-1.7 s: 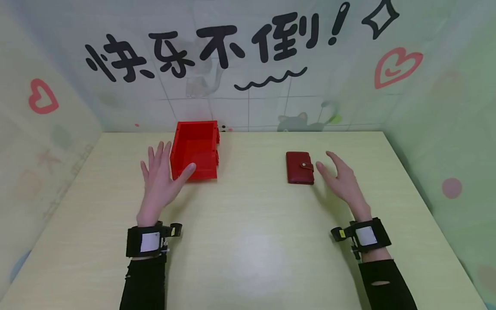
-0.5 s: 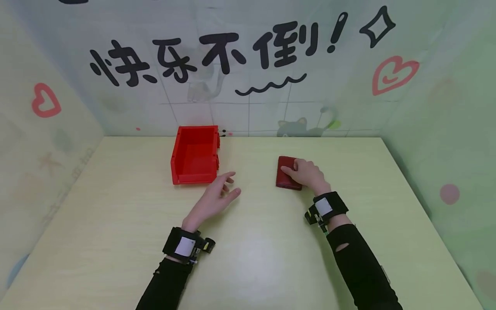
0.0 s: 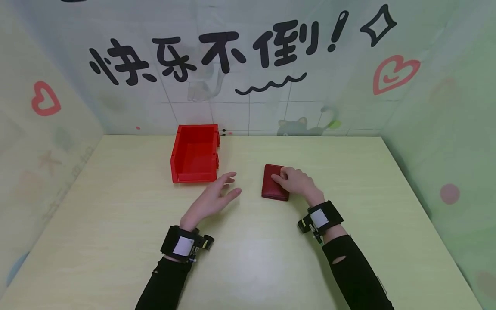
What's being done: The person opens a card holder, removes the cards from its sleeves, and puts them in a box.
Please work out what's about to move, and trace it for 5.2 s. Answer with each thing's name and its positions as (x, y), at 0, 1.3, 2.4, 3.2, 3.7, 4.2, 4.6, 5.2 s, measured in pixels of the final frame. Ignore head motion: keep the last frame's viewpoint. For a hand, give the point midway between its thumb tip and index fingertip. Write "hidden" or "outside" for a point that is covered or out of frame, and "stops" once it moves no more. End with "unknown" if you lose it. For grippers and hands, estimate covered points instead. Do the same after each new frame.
red card holder: (276, 183) (262, 200) (264, 200) (267, 199) (267, 200) (271, 201) stops
left hand: (236, 182) (255, 195) (257, 196) (260, 195) (265, 195) (275, 198) (278, 195) (264, 196)
right hand: (275, 179) (260, 197) (268, 196) (280, 191) (279, 188) (281, 192) (283, 192) unknown

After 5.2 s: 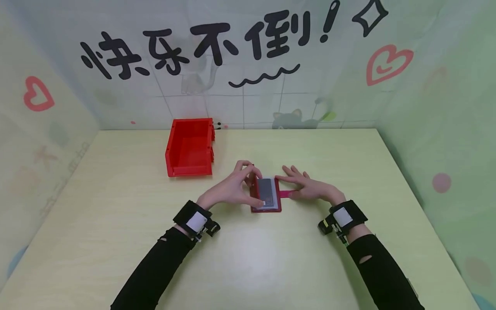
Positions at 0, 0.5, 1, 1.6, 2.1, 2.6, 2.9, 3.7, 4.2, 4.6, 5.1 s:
red card holder: (264, 195) (259, 195) (258, 195) (253, 197) stops
left hand: (258, 189) (244, 185) (240, 184) (235, 187) (234, 190) (242, 189) (246, 189) (250, 182) stops

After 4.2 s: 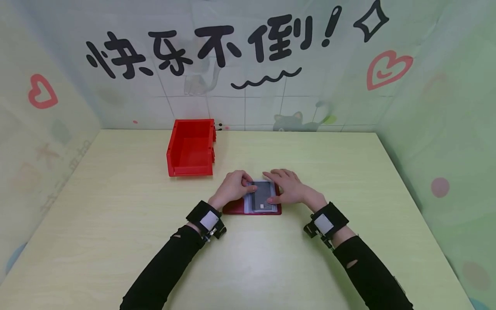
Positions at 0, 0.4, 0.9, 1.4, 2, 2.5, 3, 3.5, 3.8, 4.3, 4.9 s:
black card: (261, 195) (262, 196) (262, 196) (261, 196) (260, 196) (254, 196) (247, 196) (245, 195) (244, 193) (235, 187) (218, 171)
left hand: (251, 184) (251, 184) (251, 186) (250, 190) (248, 191) (243, 191) (238, 190) (236, 186) (238, 184) (229, 177) (213, 165)

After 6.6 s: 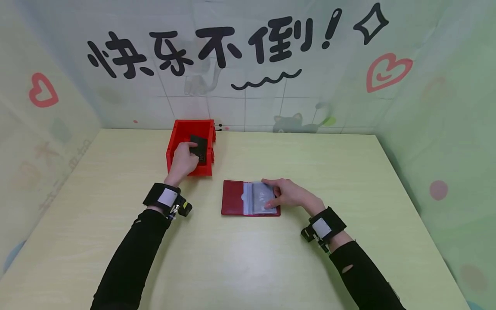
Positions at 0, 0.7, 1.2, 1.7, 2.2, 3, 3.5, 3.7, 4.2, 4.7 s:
left hand: (194, 150) (198, 155) (203, 162) (202, 166) (201, 161) (236, 172) (255, 190) (255, 190) (255, 191) (254, 186)

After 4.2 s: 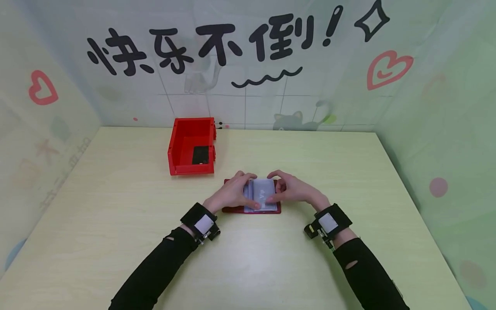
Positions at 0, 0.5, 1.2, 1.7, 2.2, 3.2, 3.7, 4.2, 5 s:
left hand: (255, 189) (254, 184) (246, 177) (240, 180) (240, 181) (250, 182) (250, 186) stops

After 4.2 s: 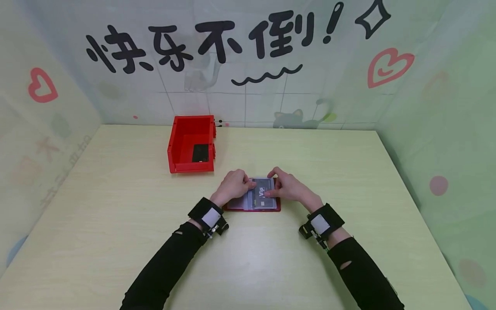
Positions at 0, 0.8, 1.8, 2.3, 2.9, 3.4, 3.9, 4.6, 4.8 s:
dark VIP card: (263, 193) (261, 193) (253, 192) (245, 192) (237, 185) (226, 182) (199, 162) (192, 145) (193, 143)
left hand: (250, 186) (248, 186) (243, 190) (237, 187) (233, 182) (222, 169) (195, 155) (186, 137) (189, 137)

